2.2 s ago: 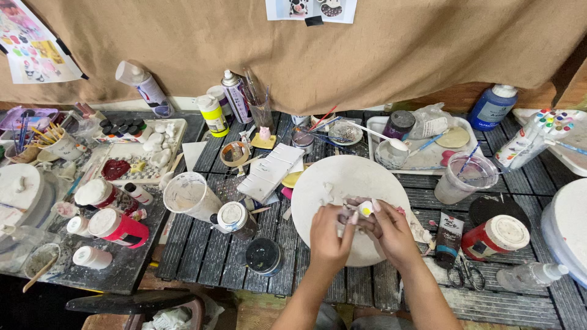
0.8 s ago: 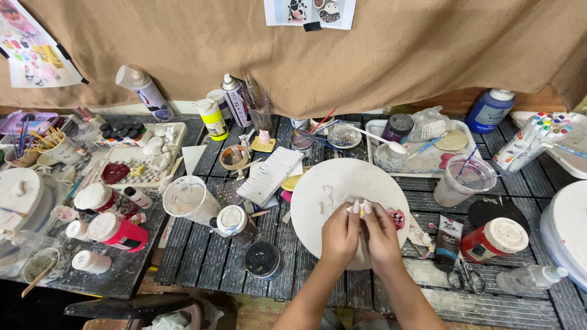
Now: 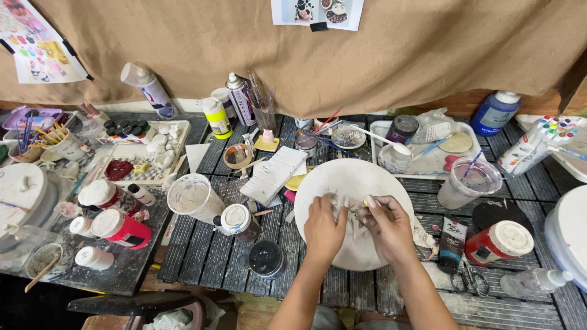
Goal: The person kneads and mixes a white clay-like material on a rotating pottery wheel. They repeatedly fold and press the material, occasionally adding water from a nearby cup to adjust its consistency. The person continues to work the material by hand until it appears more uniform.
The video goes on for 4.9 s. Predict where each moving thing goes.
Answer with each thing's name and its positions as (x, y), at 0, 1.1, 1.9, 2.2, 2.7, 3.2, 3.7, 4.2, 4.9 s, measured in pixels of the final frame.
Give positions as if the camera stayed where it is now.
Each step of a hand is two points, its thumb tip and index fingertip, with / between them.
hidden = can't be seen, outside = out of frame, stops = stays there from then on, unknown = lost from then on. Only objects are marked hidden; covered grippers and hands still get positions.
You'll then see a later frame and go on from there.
white clay pieces: (355, 210) (355, 207) (354, 207) (353, 211) (353, 215) (345, 211) (338, 203) (346, 211) (352, 213)
left hand: (348, 205)/(337, 201) (347, 206)/(358, 217) (347, 204)/(356, 211) (348, 214)/(350, 205) (334, 209)/(334, 191) (325, 196)/(333, 186) (311, 201)/(319, 193) (341, 205)/(338, 217) (342, 204)/(339, 207)
right hand: (373, 202)/(370, 202) (360, 210)/(356, 201) (370, 200)/(369, 195) (367, 208)/(365, 198) (376, 218)/(376, 196) (342, 228)/(352, 199) (341, 219)/(341, 200) (364, 212)/(360, 201) (367, 205)/(370, 205)

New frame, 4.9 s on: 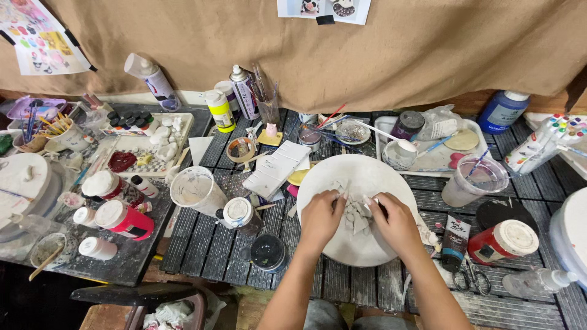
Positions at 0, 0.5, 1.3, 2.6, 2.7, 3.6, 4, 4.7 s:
left hand: (345, 201)/(341, 204) (336, 208)/(334, 206) (353, 216)/(347, 217) (350, 212)/(351, 206) (347, 209)/(348, 205) (328, 201)/(327, 186) (334, 201)/(334, 181) (353, 207)/(351, 199)
right hand: (371, 203)/(373, 203) (353, 239)/(355, 210) (355, 230)/(359, 212) (364, 210)/(362, 211) (363, 212)/(362, 211) (375, 215)/(375, 197) (364, 216)/(362, 198) (371, 205)/(374, 196)

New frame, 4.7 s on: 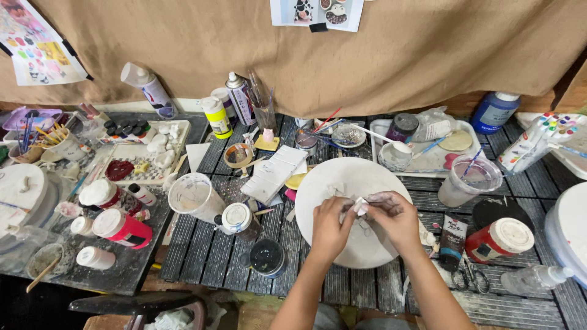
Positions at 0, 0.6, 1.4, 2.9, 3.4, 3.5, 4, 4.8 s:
left hand: (350, 210)/(348, 202) (357, 210)/(352, 210) (342, 207)/(342, 198) (324, 206)/(321, 191) (334, 209)/(328, 201) (333, 207)/(330, 201) (326, 204)/(321, 192) (315, 201)/(298, 181)
right hand: (368, 207)/(370, 198) (365, 211)/(362, 210) (378, 206)/(369, 205) (364, 200)/(364, 189) (366, 205)/(370, 191) (367, 206)/(370, 192) (363, 197)/(359, 185) (373, 211)/(372, 194)

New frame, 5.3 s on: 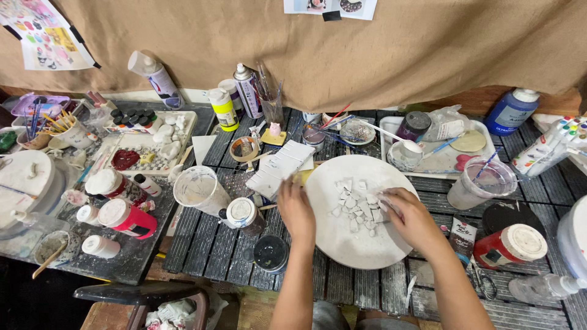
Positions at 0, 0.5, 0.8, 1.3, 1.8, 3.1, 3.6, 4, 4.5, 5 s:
small pink figurine: hidden (407, 222) (407, 222) (407, 222) (409, 212) hidden hidden hidden (433, 165) (433, 165)
left hand: (306, 188)/(299, 174) (338, 203)/(335, 185) (335, 204)/(336, 187) (336, 201)/(332, 185) (341, 208)/(337, 192) (340, 213)/(340, 195) (353, 225)/(336, 190) (367, 240)/(346, 186) (354, 207)/(351, 183) (335, 225)/(331, 201)
right hand: (385, 213)/(381, 196) (353, 232)/(367, 192) (341, 234)/(360, 185) (354, 229)/(363, 198) (402, 228)/(421, 201) (431, 153)/(438, 138) (433, 158)/(435, 147) (412, 155)/(424, 134) (370, 212)/(374, 191) (354, 240)/(361, 206)

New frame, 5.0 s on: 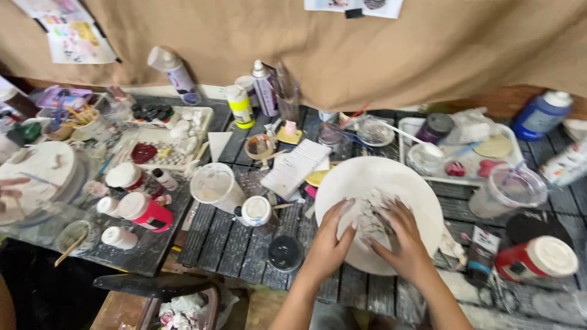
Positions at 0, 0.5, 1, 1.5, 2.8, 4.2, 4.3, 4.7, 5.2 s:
white clay pieces: (369, 217) (386, 216) (379, 213) (379, 213) (379, 213) (379, 213) (379, 213) (385, 219) (384, 221)
white-stained plastic cup: (217, 188) (217, 188) (217, 188) (224, 182) (228, 177) stops
left hand: (353, 227)/(350, 203) (292, 216)/(288, 196) (312, 226)/(297, 188) (243, 188)/(191, 178) (253, 188)/(197, 170) (365, 236)/(356, 196) (369, 249)/(360, 198) (390, 241)/(379, 194) (389, 242)/(393, 211)
right hand: (371, 243)/(380, 209) (383, 223)/(378, 221) (392, 203)/(372, 181) (430, 214)/(428, 188) (439, 231)/(443, 215) (502, 214)/(530, 164) (500, 211)/(531, 168) (494, 196)/(535, 159) (487, 216)/(512, 165)

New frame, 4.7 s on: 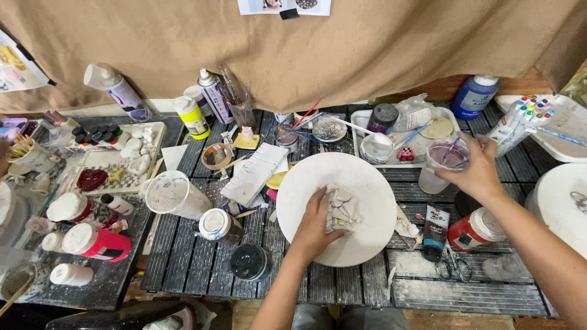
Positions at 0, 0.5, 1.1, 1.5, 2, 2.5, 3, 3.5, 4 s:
left hand: (347, 232)/(330, 187) (345, 232)/(345, 202) (349, 224)/(347, 218) (359, 227)/(351, 213) (353, 226)/(351, 214) (344, 223)/(343, 210) (341, 218)/(338, 214) (340, 214)/(338, 220) (342, 212)/(340, 218)
right hand: (434, 173)/(462, 134) (431, 193)/(444, 143) (372, 213)/(362, 217) (364, 214)/(357, 220) (361, 211)/(355, 222) (353, 210)/(346, 216) (349, 211)/(345, 216) (347, 210)/(342, 217) (352, 213)/(347, 218)

